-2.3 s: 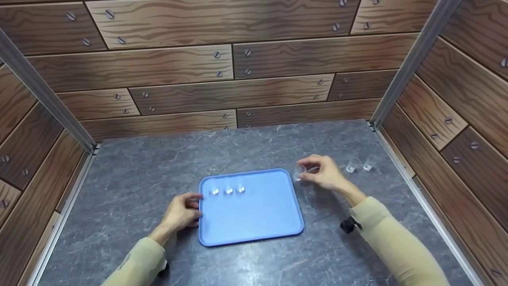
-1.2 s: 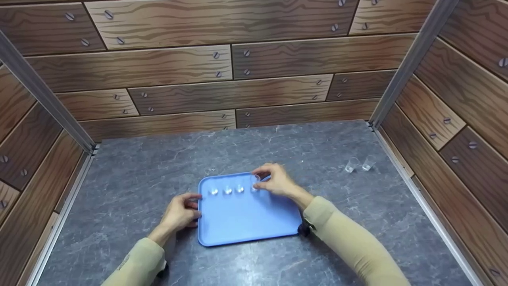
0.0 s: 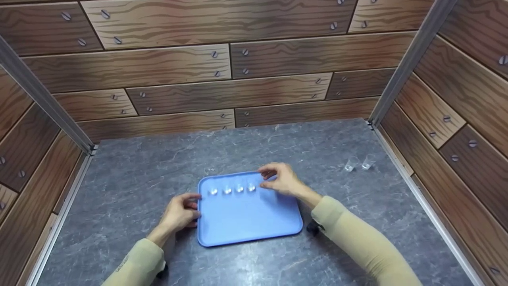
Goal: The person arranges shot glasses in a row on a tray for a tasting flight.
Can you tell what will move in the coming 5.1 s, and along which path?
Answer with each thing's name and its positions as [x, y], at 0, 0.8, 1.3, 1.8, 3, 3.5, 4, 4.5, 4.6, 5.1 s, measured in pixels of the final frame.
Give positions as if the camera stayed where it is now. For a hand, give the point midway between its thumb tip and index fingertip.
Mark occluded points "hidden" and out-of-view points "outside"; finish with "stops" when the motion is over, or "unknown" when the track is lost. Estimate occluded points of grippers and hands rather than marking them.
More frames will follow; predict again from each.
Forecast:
clear shot glass: [350, 164] [350, 164] [350, 164] [350, 164] [340, 168] [317, 170] [294, 176] [273, 181] [269, 181] [263, 183]
right hand: [267, 181] [314, 169] [347, 161] [354, 164] [344, 167] [321, 169] [297, 176] [277, 179] [274, 180] [266, 181]

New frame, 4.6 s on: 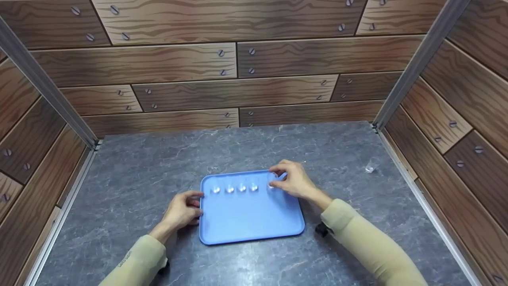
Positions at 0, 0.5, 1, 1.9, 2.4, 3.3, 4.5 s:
clear shot glass: [371, 165] [371, 165] [371, 165] [371, 165] [371, 165] [371, 165] [355, 167]
right hand: [276, 180] [269, 181] [270, 182] [316, 170] [357, 160] [377, 165] [359, 166]

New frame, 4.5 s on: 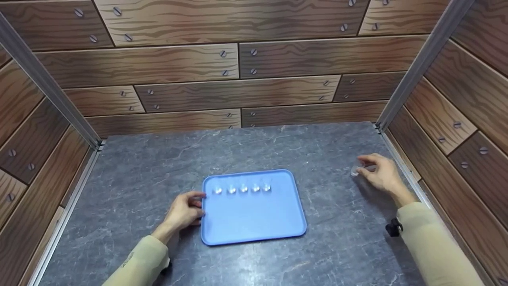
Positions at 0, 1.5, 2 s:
clear shot glass: [357, 168] [284, 181] [280, 182]
right hand: [361, 167] [287, 180] [284, 182]

